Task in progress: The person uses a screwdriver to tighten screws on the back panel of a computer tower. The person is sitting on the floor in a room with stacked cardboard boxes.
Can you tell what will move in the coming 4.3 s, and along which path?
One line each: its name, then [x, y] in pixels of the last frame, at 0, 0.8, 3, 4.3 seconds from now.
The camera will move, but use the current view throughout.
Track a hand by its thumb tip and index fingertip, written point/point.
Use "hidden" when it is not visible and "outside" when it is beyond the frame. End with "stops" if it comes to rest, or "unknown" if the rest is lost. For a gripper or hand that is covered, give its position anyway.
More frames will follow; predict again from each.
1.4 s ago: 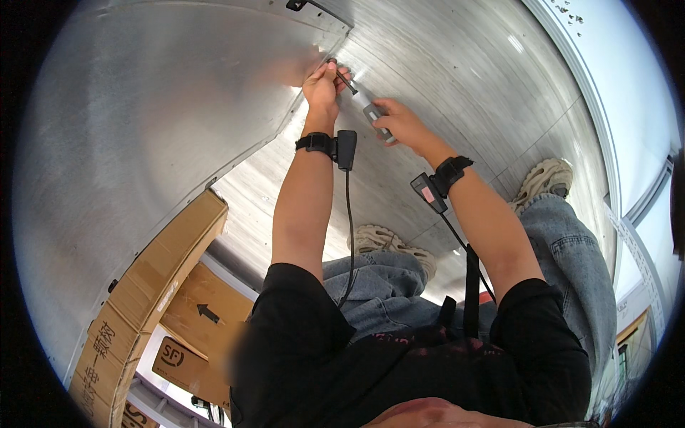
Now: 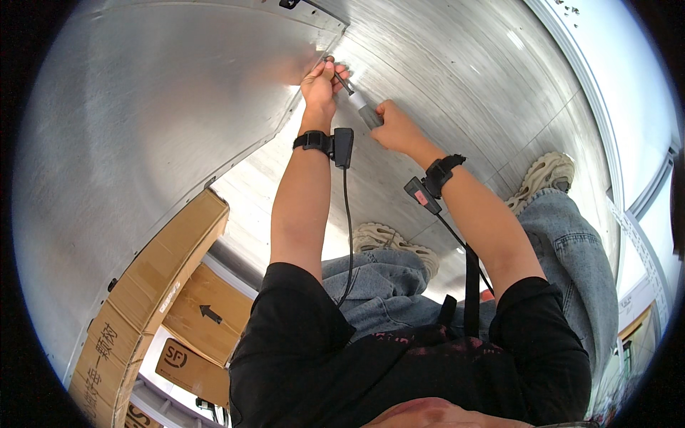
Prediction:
left hand: [331, 61]/[335, 60] [323, 60]/[333, 59] [320, 64]/[328, 60] [182, 107]/[196, 91]

